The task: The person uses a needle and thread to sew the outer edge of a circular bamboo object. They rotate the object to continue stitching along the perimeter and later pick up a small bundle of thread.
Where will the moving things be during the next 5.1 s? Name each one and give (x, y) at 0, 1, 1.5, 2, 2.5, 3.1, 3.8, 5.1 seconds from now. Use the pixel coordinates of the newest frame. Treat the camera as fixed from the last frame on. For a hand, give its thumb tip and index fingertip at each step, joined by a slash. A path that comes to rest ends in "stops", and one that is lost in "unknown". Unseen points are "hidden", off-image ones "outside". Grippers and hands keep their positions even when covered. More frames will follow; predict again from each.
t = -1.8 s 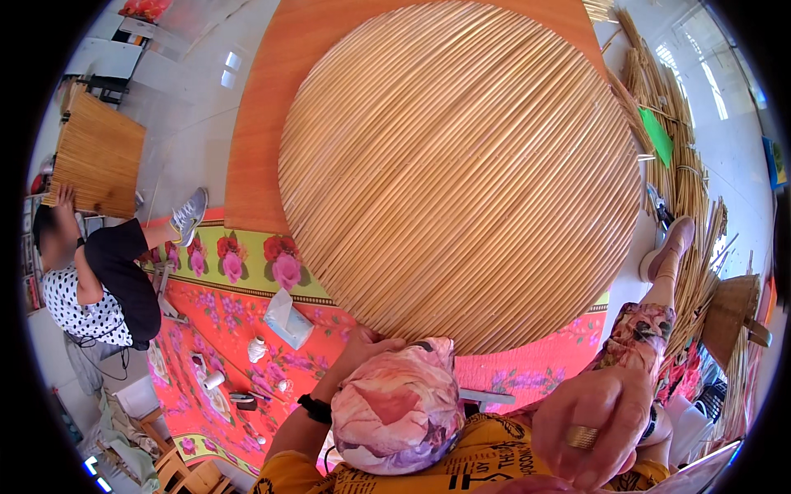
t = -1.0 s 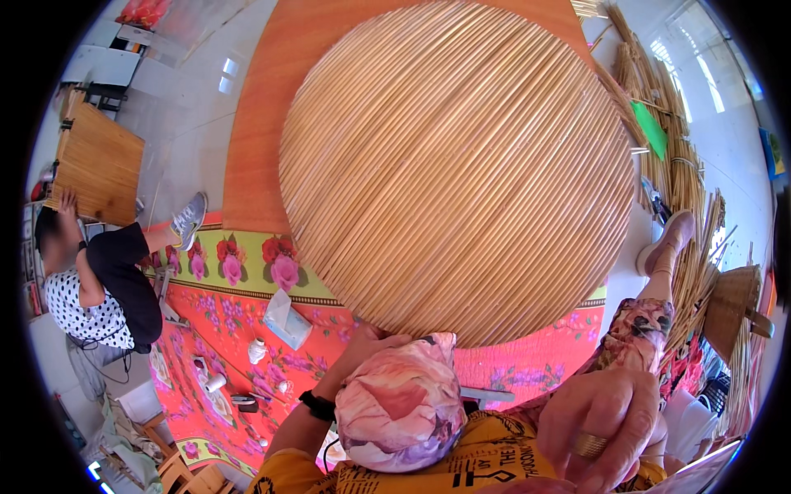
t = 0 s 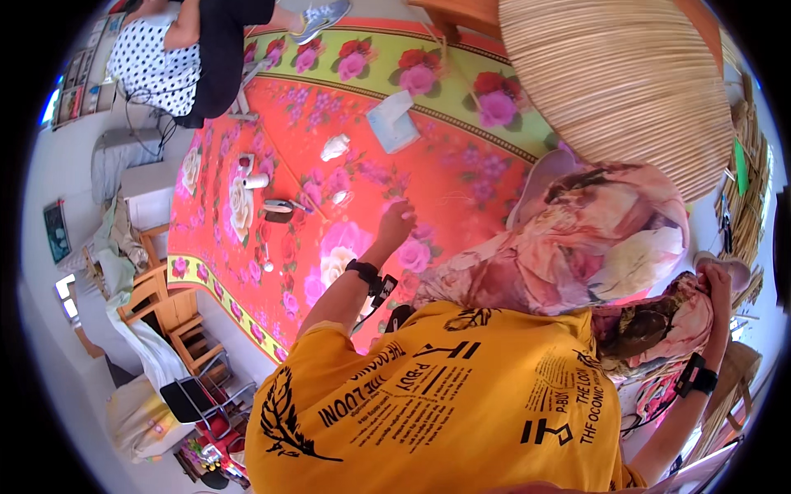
small oblong bundle of white thread: (340, 196) (340, 196) (373, 232) (351, 227) (326, 227) (347, 211) (355, 242) (411, 329)
left hand: (409, 214)/(411, 208) (363, 192)/(354, 191) (384, 224)/(381, 217) (365, 218)/(361, 217) (332, 215)/(339, 209) (361, 191)/(378, 176) (382, 203)/(414, 190) (443, 263)/(461, 234)
right hand: (708, 268)/(702, 273) (725, 273)/(719, 280) (728, 257)/(723, 265) (725, 262)/(719, 270) (727, 264)/(721, 273) (726, 278)/(719, 285) (716, 299)/(709, 304) (710, 305)/(702, 307)

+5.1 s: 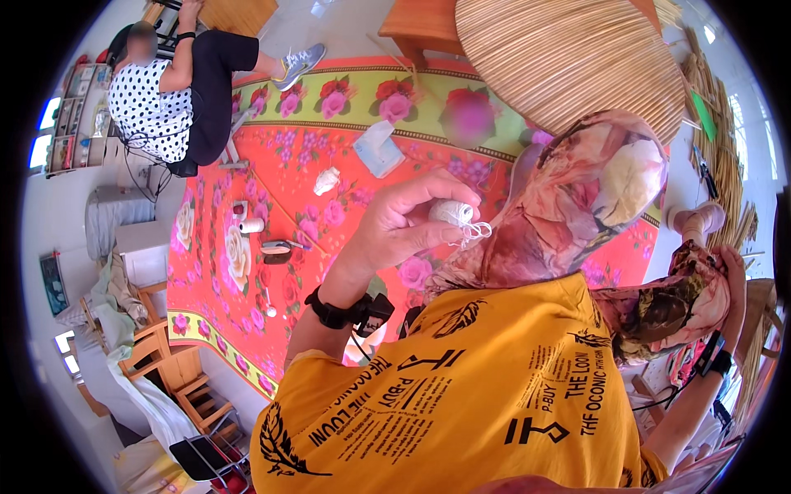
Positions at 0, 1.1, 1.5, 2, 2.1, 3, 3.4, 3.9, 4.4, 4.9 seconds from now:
small oblong bundle of white thread: (451, 215) (608, 195) (614, 179) (620, 157) (618, 152) (556, 135) (566, 160) (580, 170) (558, 212) (566, 201)
left hand: (458, 236)/(471, 201) (616, 209)/(618, 183) (622, 189)/(625, 192) (631, 156)/(629, 172) (628, 151)/(628, 169) (544, 71)/(587, 103) (551, 83)/(597, 123) (580, 124)/(602, 138) (580, 217)/(587, 206) (600, 222)/(598, 219)
right hand: (724, 246)/(717, 251) (671, 245)/(662, 251) (685, 247)/(679, 253) (693, 248)/(685, 255) (696, 249)/(688, 256) (721, 318)/(714, 330) (721, 316)/(716, 324) (724, 319)/(720, 323) (722, 326)/(720, 328) (713, 333)/(702, 325)

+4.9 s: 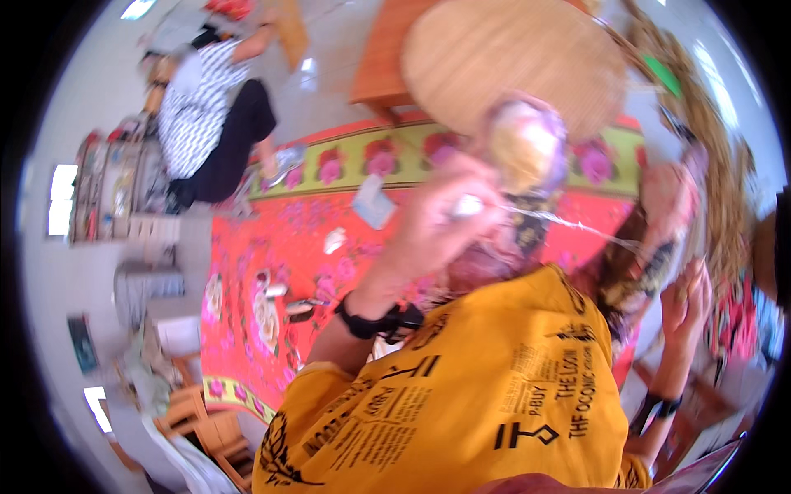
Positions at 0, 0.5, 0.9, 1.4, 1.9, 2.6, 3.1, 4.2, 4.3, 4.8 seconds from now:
small oblong bundle of white thread: (467, 206) (373, 258) (388, 282) hidden hidden hidden hidden (406, 298) stops
left hand: (501, 213)/(499, 212) (455, 236)/(449, 233) (411, 277)/(408, 276) (408, 279)/(405, 282) (432, 212)/(427, 213) (405, 243)/(400, 242) (404, 262)/(400, 261) (417, 209)/(425, 197) (434, 243)/(441, 232) (454, 331)/(458, 327)
right hand: (695, 276)/(682, 273) (566, 226)/(561, 234) (605, 182)/(595, 194) (731, 269)/(726, 259) (530, 380)/(528, 378) (528, 367)/(525, 363) (647, 324)/(645, 321) (618, 134)/(604, 136) (626, 131)/(611, 131) (645, 116)/(640, 102)

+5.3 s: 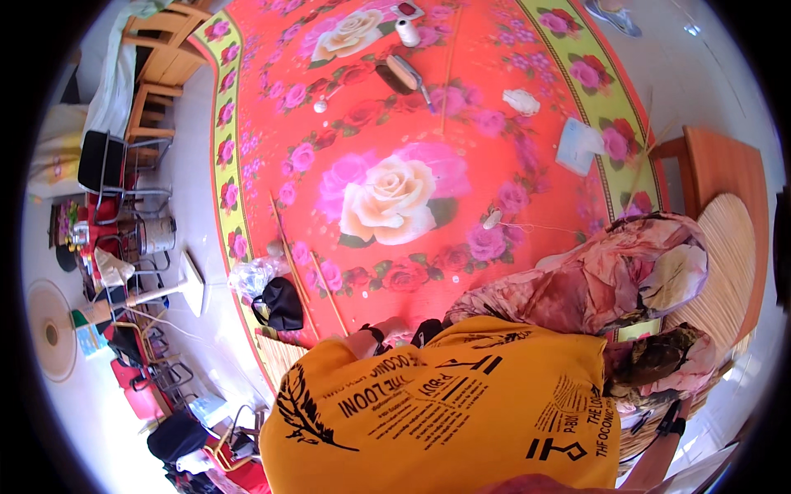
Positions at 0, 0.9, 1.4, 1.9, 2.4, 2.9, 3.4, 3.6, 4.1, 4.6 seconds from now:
round ball of white thread: (320, 106) (320, 106) (320, 106) (321, 106) (348, 117) (383, 132) (423, 153) (485, 213) (605, 221) (743, 242)
left hand: (412, 328)/(407, 334) (342, 127)/(325, 113) (339, 130)/(328, 112) (328, 125)/(311, 112) (313, 136)/(308, 132) (335, 135)/(331, 131) (406, 174)/(402, 164) (473, 224)/(465, 216) (448, 176)/(434, 172) (747, 235)/(738, 243)
right hand: (697, 373)/(695, 367) (685, 410)/(680, 408) (682, 424)/(676, 422) (679, 428)/(672, 426) (688, 431)/(681, 428) (671, 445)/(666, 440) (637, 462)/(636, 456) (632, 456)/(631, 451) (632, 410)/(632, 404) (738, 343)/(734, 334)

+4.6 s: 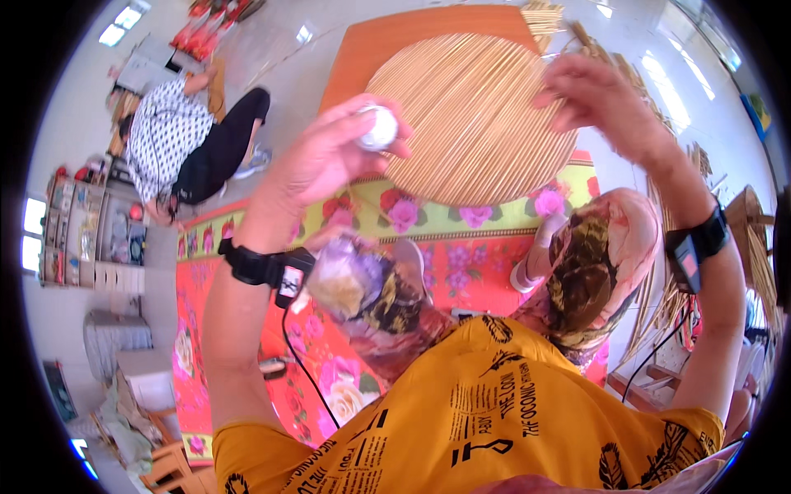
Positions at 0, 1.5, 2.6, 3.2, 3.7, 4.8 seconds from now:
round ball of white thread: (376, 127) (479, 115) (470, 110) (434, 124) (304, 284) hidden
metal sewing needle: hidden (491, 90) hidden (559, 67) (596, 68) (519, 111)
left hand: (368, 114)/(396, 113) (470, 91)/(490, 103) (453, 92)/(490, 112) (439, 132)/(443, 142) (316, 269)/(318, 272) (504, 110)/(508, 120)
right hand: (560, 83)/(548, 88) (499, 101)/(494, 108) (497, 112)/(495, 107) (583, 48)/(578, 59) (629, 56)/(622, 59) (529, 105)/(529, 115)

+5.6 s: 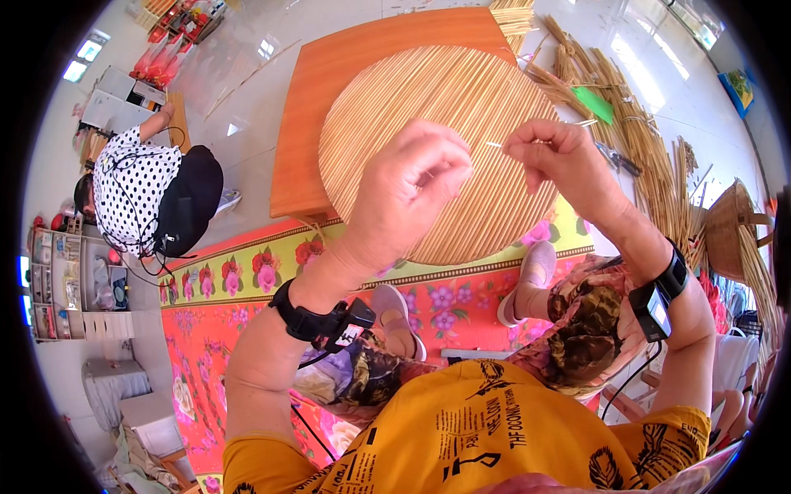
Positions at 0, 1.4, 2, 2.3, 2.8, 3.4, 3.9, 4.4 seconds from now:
metal sewing needle: (496, 144) (547, 151) hidden hidden hidden (575, 367) (526, 172) (554, 171)
left hand: (464, 170)/(464, 165) (496, 227)/(503, 234) (459, 207)/(459, 210) (437, 161)/(440, 168) (441, 150)/(444, 161) (441, 143)/(451, 148) (510, 203)/(513, 204) (524, 205)/(526, 211)
right hand: (515, 149)/(509, 155) (555, 161)/(548, 163) (674, 444)/(596, 462) (684, 419)/(600, 451) (677, 463)/(581, 472) (598, 269)/(564, 287) (545, 174)/(538, 183) (568, 178)/(566, 185)

